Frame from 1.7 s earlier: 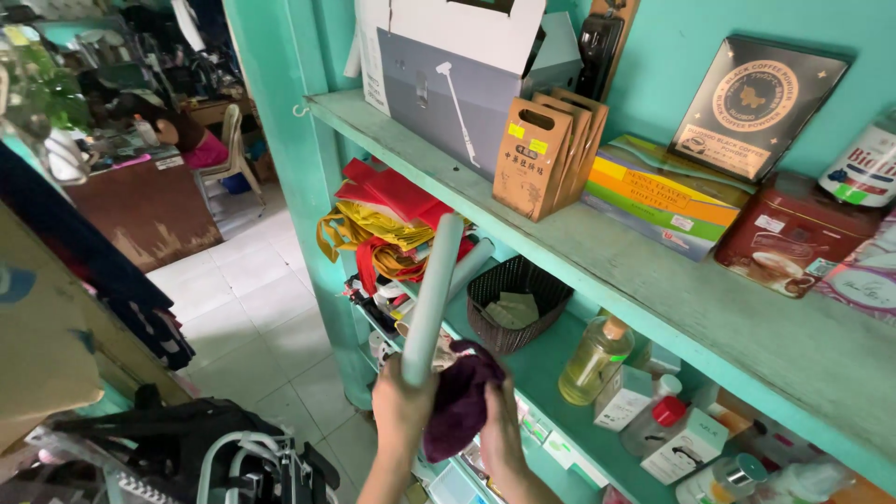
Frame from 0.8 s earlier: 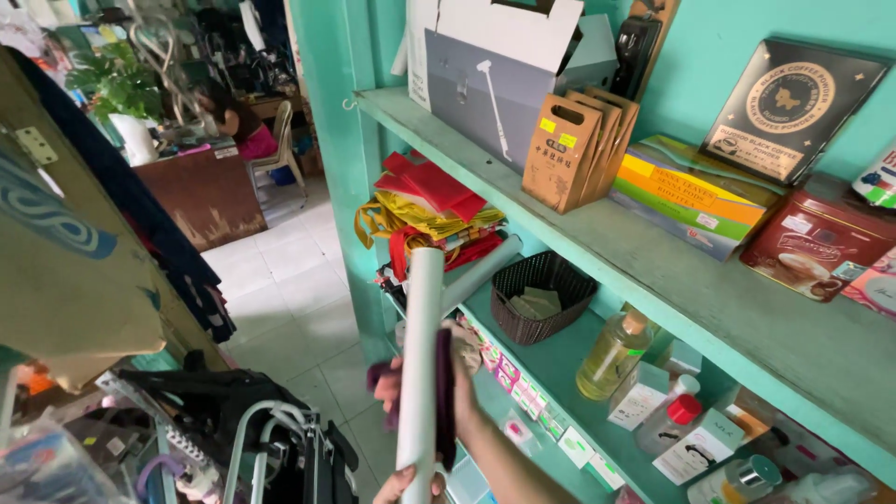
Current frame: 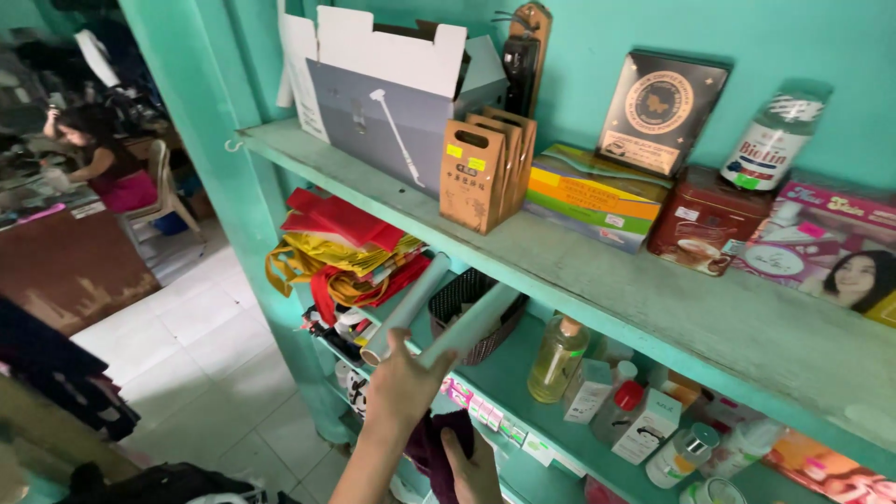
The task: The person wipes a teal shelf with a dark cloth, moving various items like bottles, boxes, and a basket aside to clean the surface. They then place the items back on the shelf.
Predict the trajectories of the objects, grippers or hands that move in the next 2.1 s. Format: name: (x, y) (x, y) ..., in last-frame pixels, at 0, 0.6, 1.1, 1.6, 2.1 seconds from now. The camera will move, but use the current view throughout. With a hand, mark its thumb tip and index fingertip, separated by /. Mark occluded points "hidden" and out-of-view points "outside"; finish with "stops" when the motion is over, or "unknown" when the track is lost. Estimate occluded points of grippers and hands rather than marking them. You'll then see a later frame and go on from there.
plastic wrap roll: (407, 308) (407, 308) (350, 313) (304, 419) (287, 363)
dark purple cloth: (440, 448) (441, 435) (381, 381) (353, 325) (362, 402)
red fabric bag: (340, 221) (340, 221) (340, 221) (323, 243) (325, 328)
left hand: (448, 347)/(399, 332) (393, 316)/(356, 315) (345, 381)/(323, 379) (287, 498)/(281, 484) (271, 428)/(288, 430)
right hand: (447, 430)/(439, 424) (465, 415)/(443, 405) (367, 397)/(376, 356) (335, 313)/(350, 283) (376, 351)/(362, 354)

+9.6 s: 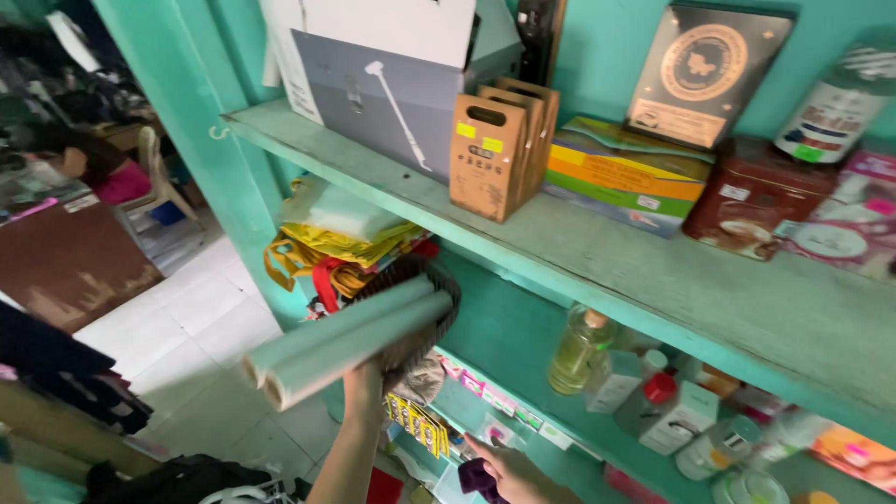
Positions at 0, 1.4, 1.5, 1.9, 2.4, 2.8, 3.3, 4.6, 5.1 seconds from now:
plastic wrap roll: (358, 350) (411, 274) stops
plastic wrap roll: (337, 330) (389, 261) stops
dark purple cloth: (479, 479) (440, 470) (444, 465) (517, 476) outside outside outside outside outside
dark woven basket: (406, 315) (435, 295) stops
bottle of yellow liquid: (580, 351) (580, 351) (580, 351) (580, 351) (580, 351) (580, 351) (580, 351) (512, 315) (480, 302)
left hand: (370, 336)/(372, 330) (436, 446)/(432, 425) (434, 447)/(431, 431) (480, 409)/(473, 385) outside/(635, 483) (609, 462)/(608, 424) (584, 387)/(553, 348) (519, 314)/(510, 274) (483, 302)/(479, 265)
right hand: (488, 467)/(466, 433) (456, 464)/(449, 447) (458, 464)/(452, 450) (518, 456)/(517, 452) outside/(672, 503) outside outside outside outside

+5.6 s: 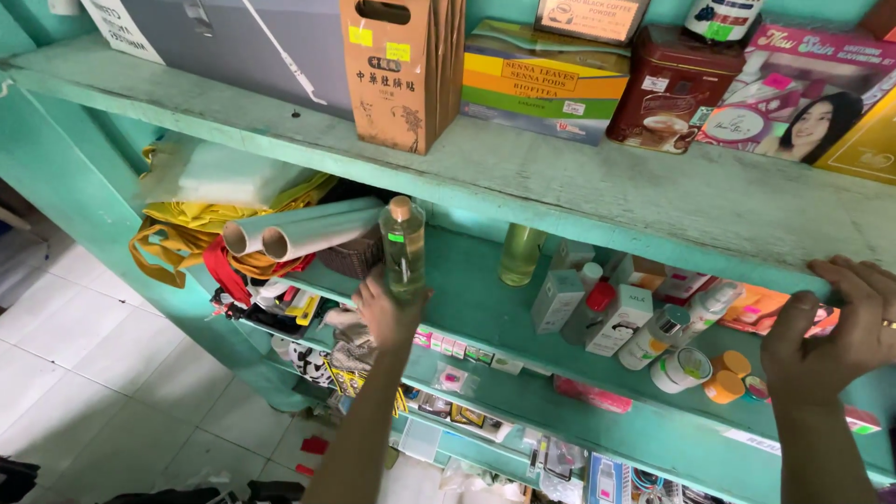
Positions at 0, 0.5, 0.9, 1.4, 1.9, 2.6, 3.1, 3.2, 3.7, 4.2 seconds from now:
bottle of yellow liquid: (521, 253) (521, 253) (518, 258) (462, 252) (434, 246) stops
small white box: (557, 300) (557, 300) (557, 300) (557, 300) (557, 300) (557, 300) (557, 300) (558, 303) (526, 295) (510, 297)
small white box: (570, 258) (570, 258) (570, 258) hidden hidden hidden (569, 263) (570, 266) (575, 273) (517, 257)
left hand: (432, 293)/(378, 264) (427, 293)/(389, 277) (429, 297)/(388, 278) (429, 297)/(387, 279) (427, 298)/(389, 279) (432, 299)/(390, 280) (551, 334)/(513, 292) (566, 333)/(534, 289) (536, 325)/(512, 289) (528, 328)/(491, 284)
right hand: (811, 296)/(818, 282) (552, 319)/(540, 289) (520, 202)/(525, 182) (454, 190)/(452, 166) (422, 188)/(417, 167) (435, 209)/(433, 190) (544, 225)/(544, 201) (555, 226)/(557, 201) (565, 248)/(569, 219) (519, 262)/(523, 240)

